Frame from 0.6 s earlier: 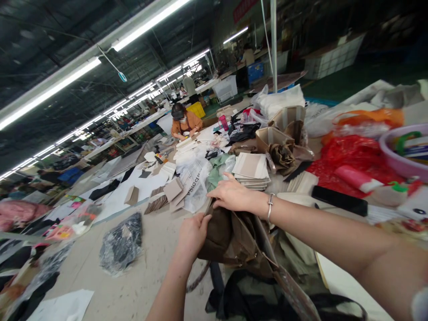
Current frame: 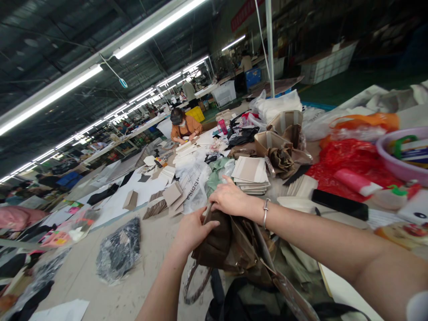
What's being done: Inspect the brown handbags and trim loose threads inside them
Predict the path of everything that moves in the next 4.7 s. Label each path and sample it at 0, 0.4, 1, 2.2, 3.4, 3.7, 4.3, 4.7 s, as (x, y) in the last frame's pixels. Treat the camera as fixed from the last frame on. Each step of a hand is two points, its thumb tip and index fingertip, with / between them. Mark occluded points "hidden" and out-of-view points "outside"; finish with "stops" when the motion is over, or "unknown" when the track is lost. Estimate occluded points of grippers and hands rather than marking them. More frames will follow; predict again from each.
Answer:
left hand: (216, 224)/(210, 210) (211, 212)/(212, 218) (211, 213)/(210, 219) (215, 201)/(212, 195) (217, 201)/(213, 202) (216, 199)/(212, 204) (212, 197)/(208, 199) (214, 195)/(211, 200)
right hand: (213, 208)/(216, 206) (218, 207)/(213, 200) (217, 198)/(220, 198) (251, 210)/(245, 195) (219, 195)/(223, 195) (218, 194)/(222, 194) (231, 205)/(232, 183) (260, 269)/(257, 224)

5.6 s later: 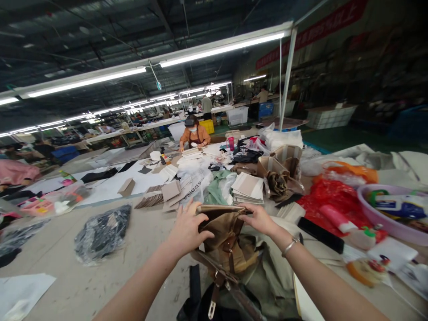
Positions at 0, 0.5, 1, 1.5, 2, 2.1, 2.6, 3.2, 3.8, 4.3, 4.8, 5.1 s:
brown handbag: (225, 245) (220, 244) (219, 243) (219, 239) (220, 239) (220, 240) (220, 238) (219, 238) (217, 240) (216, 243) (216, 236) (217, 237)
left hand: (210, 234)/(206, 222) (208, 212)/(204, 217) (207, 208)/(202, 213) (208, 207)/(204, 213) (209, 206)/(205, 212) (210, 206)/(206, 212) (209, 205)/(205, 210) (211, 210)/(206, 211) (205, 203)/(203, 206) (204, 202)/(203, 204) (208, 210)/(201, 194) (185, 217)/(191, 197)
right hand: (240, 218)/(236, 209) (235, 212)/(233, 213) (234, 211)/(232, 208) (227, 211)/(225, 208) (227, 207)/(232, 211) (228, 206)/(232, 210) (222, 206)/(229, 209) (215, 204)/(221, 206) (219, 206)/(225, 209) (217, 208)/(219, 207) (210, 203)/(217, 205) (214, 208)/(222, 211)

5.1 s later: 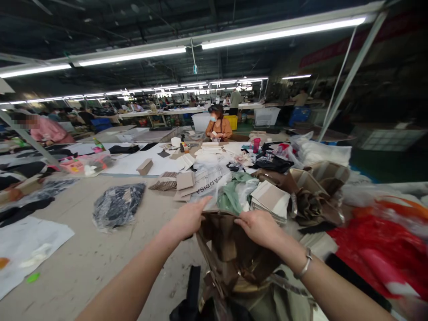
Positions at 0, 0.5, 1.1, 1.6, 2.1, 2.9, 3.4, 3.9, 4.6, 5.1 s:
left hand: (201, 220)/(212, 199) (225, 216)/(221, 218) (226, 214)/(221, 216) (226, 221)/(225, 216) (223, 219)/(221, 219) (224, 215)/(221, 217) (223, 220)/(224, 215) (221, 213)/(222, 217) (224, 212)/(226, 215) (221, 211)/(220, 214)
right hand: (237, 220)/(244, 225) (238, 222)/(245, 228) (234, 229)/(235, 214) (234, 215)/(239, 220) (234, 214)/(240, 220) (234, 224)/(232, 206) (227, 213)/(225, 213) (229, 213)/(228, 214) stops

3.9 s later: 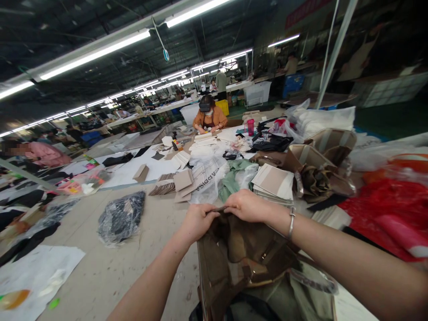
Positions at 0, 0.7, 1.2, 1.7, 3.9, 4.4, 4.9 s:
brown handbag: (241, 257) (243, 255) (243, 254) (241, 264) (232, 288) (245, 271) (250, 262)
left hand: (217, 213)/(220, 217) (220, 211)/(223, 214) (218, 210)/(217, 214) (222, 217)/(224, 212) (211, 320)/(183, 269) outside/(223, 289) unknown
right hand: (226, 211)/(227, 212) (226, 210)/(228, 212) (226, 210)/(229, 210) (224, 211)/(229, 211) (283, 291)/(275, 273) (272, 258)/(278, 254) outside/(292, 291)

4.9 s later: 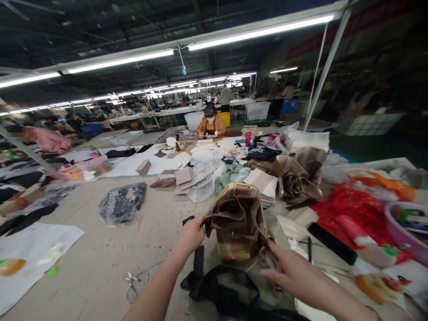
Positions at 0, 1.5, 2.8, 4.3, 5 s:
brown handbag: (237, 223) (239, 216) (238, 216) (236, 212) (234, 214)
right hand: (266, 266)/(262, 241) (237, 195)/(240, 198) (232, 186)/(234, 184) (231, 185)/(234, 185) (233, 189)/(235, 191)

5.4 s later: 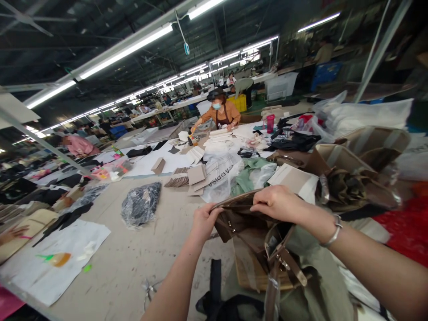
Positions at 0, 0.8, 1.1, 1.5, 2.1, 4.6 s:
brown handbag: (255, 243) (254, 239) (254, 239) (256, 239) (258, 237) (259, 224)
left hand: (221, 209)/(224, 209) (224, 208)/(225, 211) (224, 208)/(225, 211) (224, 209)/(226, 212) (233, 208)/(229, 196) (257, 203)/(248, 197)
right hand: (253, 209)/(257, 210) (252, 197)/(258, 198) (252, 196)/(258, 197) (253, 196)/(252, 192) (254, 191)/(256, 192) (267, 191)/(266, 194)

